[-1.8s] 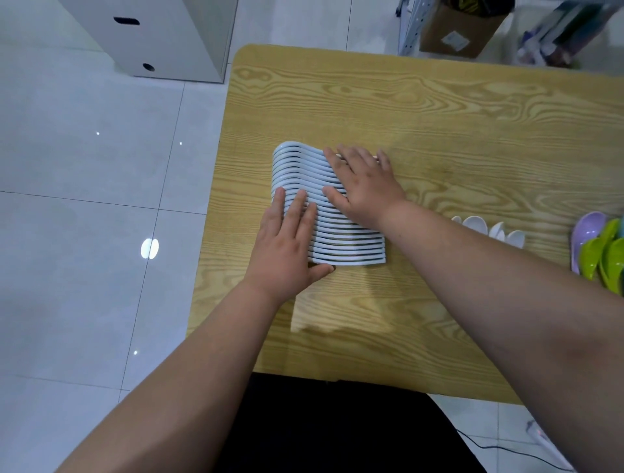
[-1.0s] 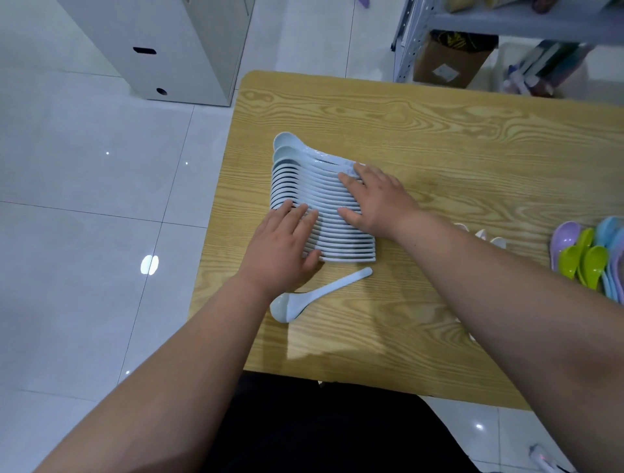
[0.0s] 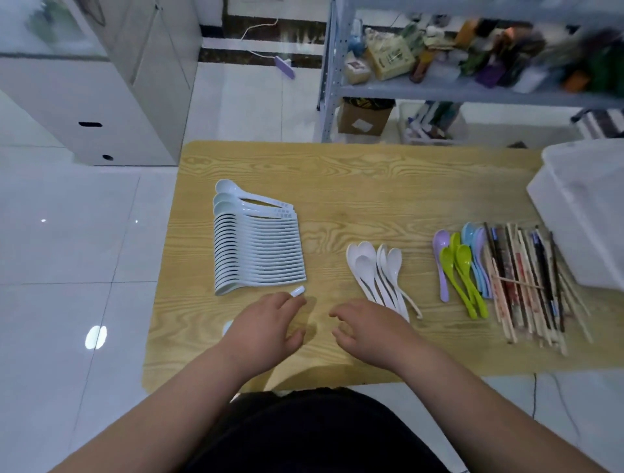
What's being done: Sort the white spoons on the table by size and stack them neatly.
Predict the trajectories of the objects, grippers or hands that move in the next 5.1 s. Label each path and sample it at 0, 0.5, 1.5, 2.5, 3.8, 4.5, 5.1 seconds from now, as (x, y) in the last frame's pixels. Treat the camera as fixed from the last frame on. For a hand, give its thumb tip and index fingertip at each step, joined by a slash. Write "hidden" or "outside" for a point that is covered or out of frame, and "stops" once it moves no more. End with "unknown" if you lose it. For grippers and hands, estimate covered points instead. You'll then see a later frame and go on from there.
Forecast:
small white spoon: (357, 268) (357, 268) (350, 296) (337, 331) (336, 339) (362, 228) (358, 226)
small white spoon: (396, 278) (396, 278) (406, 270) (344, 328) (339, 337) (363, 223) (359, 221)
small white spoon: (370, 278) (370, 278) (370, 278) (366, 290) (338, 329) (361, 221) (357, 220)
left hand: (303, 331)/(300, 302) (356, 324)/(357, 297) (341, 271)/(336, 275) (324, 283)/(325, 280) (320, 312)/(313, 287) (345, 224)/(348, 217) (342, 223)/(342, 213)
right hand: (333, 327)/(329, 310) (393, 321)/(387, 313) (428, 290)/(412, 280) (380, 307)/(376, 294) (351, 336)/(347, 363) (384, 228)/(385, 228) (376, 223)/(376, 217)

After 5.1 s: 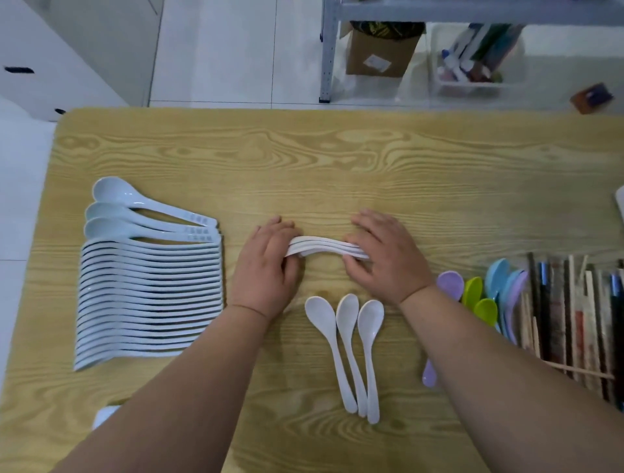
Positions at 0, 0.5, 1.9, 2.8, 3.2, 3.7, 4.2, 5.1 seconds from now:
bunch of three small white spoons: (351, 351) (351, 351) (343, 351) outside outside outside outside (335, 393)
left hand: (291, 254)/(295, 233) (294, 250)/(292, 226) (312, 317)/(304, 310) outside outside outside outside (309, 381)/(307, 370)
right hand: (347, 251)/(350, 237) (346, 254)/(344, 231) (350, 376)/(352, 350) outside outside outside outside (351, 379)/(349, 357)

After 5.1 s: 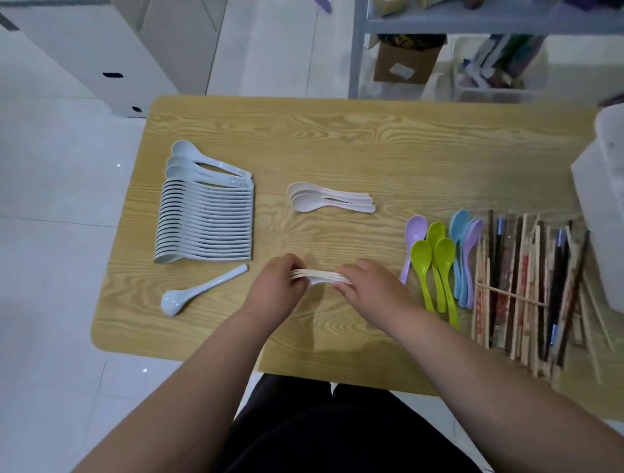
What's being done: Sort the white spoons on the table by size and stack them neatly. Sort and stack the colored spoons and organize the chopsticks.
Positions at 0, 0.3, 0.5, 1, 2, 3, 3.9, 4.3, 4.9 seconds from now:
small white spoon: (328, 196) (328, 196) (328, 196) (322, 203) (322, 207) stops
small white spoon: (326, 190) (326, 190) (326, 190) (322, 199) (322, 204) stops
bunch of three small white spoons: (320, 277) (322, 250) (325, 237) (322, 215) (322, 218) (325, 223) stops
purple spoon: (411, 249) (411, 249) (411, 249) (411, 249) (411, 249) (411, 249) (411, 249) (411, 249) (398, 248)
left hand: (305, 278)/(304, 271) (307, 250)/(301, 244) (312, 239)/(304, 228) (304, 216)/(305, 190) (305, 219)/(303, 199) (313, 223)/(307, 193) (356, 324)/(359, 298) (384, 321)/(392, 300) (396, 273)/(390, 271)
right hand: (335, 282)/(337, 272) (336, 257)/(341, 250) (340, 242)/(342, 234) (333, 219)/(338, 198) (334, 225)/(345, 203) (332, 230)/(345, 203) (398, 325)/(390, 305) (435, 345)/(429, 325) (495, 306)/(480, 301)

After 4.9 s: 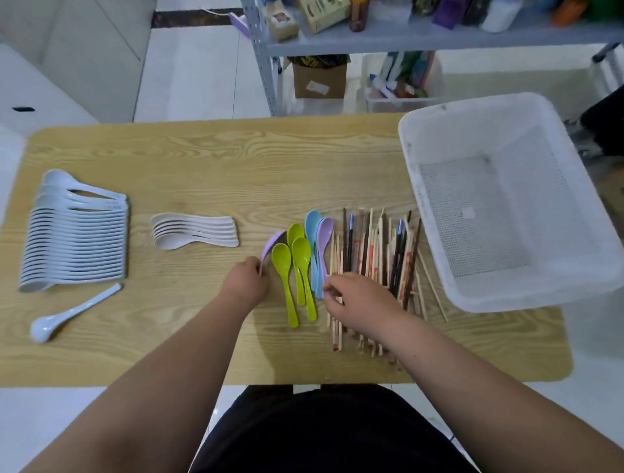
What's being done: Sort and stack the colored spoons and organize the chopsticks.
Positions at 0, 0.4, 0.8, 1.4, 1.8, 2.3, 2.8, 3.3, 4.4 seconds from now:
purple spoon: (267, 252) (234, 306) (214, 308) (207, 296) (182, 290) (207, 299) (234, 302) (223, 305) (144, 331)
purple spoon: (323, 252) (323, 247) (320, 248) (200, 278) (190, 287) (214, 296) (241, 301) (231, 303) (150, 325)
pair of blue spoons: (315, 246) (315, 246) (315, 246) (315, 246) (315, 246) (315, 246) (308, 236) (318, 233) (139, 326)
left hand: (262, 274)/(259, 273) (237, 317)/(243, 305) (216, 314)/(216, 295) (204, 300)/(210, 284) (200, 300)/(200, 302) (199, 262)/(198, 246) (229, 269)/(230, 256) (216, 266)/(219, 255) (107, 296)/(107, 281)
right hand: (328, 294)/(323, 291) (316, 273)/(328, 266) (327, 265)/(333, 278) (209, 305)/(201, 294) (185, 324)/(180, 316) (218, 288)/(216, 293) (306, 263)/(315, 253) (323, 253)/(326, 249) (140, 350)/(141, 344)

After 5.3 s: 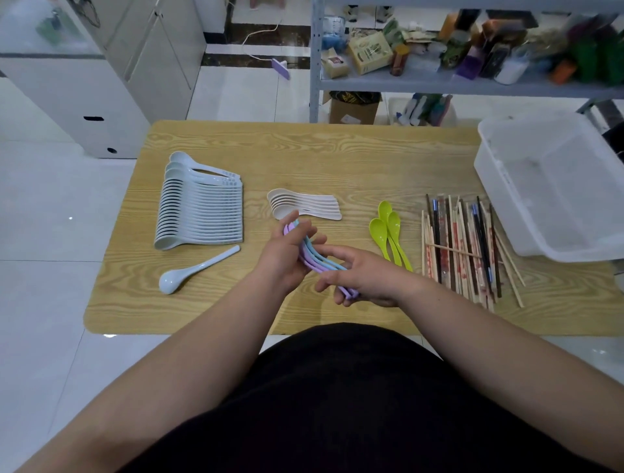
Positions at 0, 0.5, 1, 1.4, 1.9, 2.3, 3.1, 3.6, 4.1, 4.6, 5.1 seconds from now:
purple spoon: (315, 268) (337, 271) (339, 276) (335, 276) (320, 279) (298, 287) (299, 296) (290, 292) (301, 286) (309, 281) (318, 275)
purple spoon: (318, 264) (341, 268) (342, 274) (339, 274) (324, 276) (301, 284) (303, 293) (294, 290) (305, 284) (313, 279) (322, 274)
pair of blue spoons: (321, 258) (347, 265) (348, 269) (345, 270) (329, 272) (308, 281) (309, 292) (301, 290) (312, 284) (318, 275) (328, 270)
bunch of green spoons: (388, 234) (388, 234) (382, 232) (381, 235) (345, 256) (335, 261) (317, 278) (320, 275) (320, 278) (326, 269) (338, 262)
left hand: (308, 224)/(303, 217) (334, 234)/(326, 226) (332, 243)/(324, 235) (332, 242)/(325, 234) (318, 235)/(313, 226) (295, 246)/(287, 235) (306, 248)/(301, 238) (291, 246)/(288, 233) (308, 241)/(303, 227) (318, 234)/(311, 226) (333, 227)/(327, 217)
right hand: (320, 276)/(311, 246) (367, 240)/(370, 247) (386, 254)/(389, 242) (386, 255)/(387, 245) (352, 271)/(350, 260) (332, 266)/(331, 254) (316, 276)/(306, 277) (336, 243)/(324, 236) (309, 260)/(309, 259) (316, 277)/(319, 266) (325, 267)/(326, 269)

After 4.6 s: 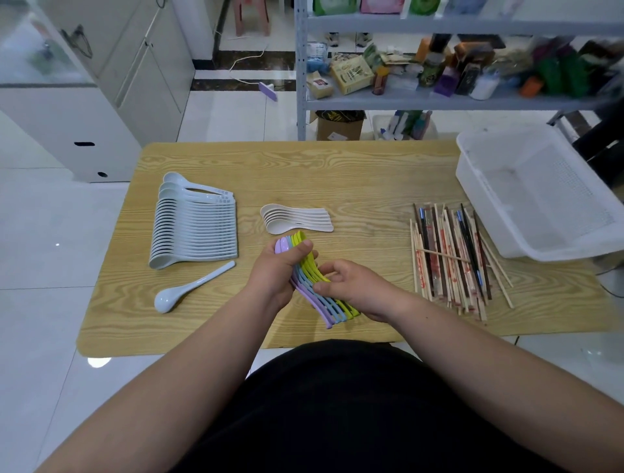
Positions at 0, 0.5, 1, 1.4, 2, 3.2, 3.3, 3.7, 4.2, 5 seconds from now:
purple spoon: (304, 291) (313, 284) (322, 278) (331, 277) hidden (356, 269) (357, 267) (363, 253) (366, 222) (362, 206)
purple spoon: (308, 289) (317, 282) (326, 277) (334, 275) hidden (356, 273) (357, 270) (364, 256) (366, 225) (362, 208)
pair of blue spoons: (313, 284) (322, 279) (332, 273) (341, 272) hidden (357, 277) (358, 274) (365, 260) (366, 229) (362, 213)
bunch of green spoons: (321, 277) (331, 270) (342, 266) (350, 265) (339, 268) (358, 284) (359, 282) (365, 268) (367, 235) (362, 219)
left hand: (311, 245)/(304, 237) (326, 237)/(319, 228) (346, 237)/(334, 222) (357, 237)/(341, 218) (334, 261)/(342, 260) (350, 285)/(341, 269) (349, 283)/(340, 263) (357, 268)/(352, 248) (358, 233)/(354, 220) (351, 217)/(348, 208)
right hand: (311, 286)/(314, 276) (319, 276)/(321, 278) (329, 300)/(331, 291) (335, 295)/(336, 286) (368, 276)/(362, 278) (361, 286)/(362, 261) (362, 283)/(363, 258) (367, 271)/(371, 257) (371, 236)/(375, 219) (367, 220)/(369, 203)

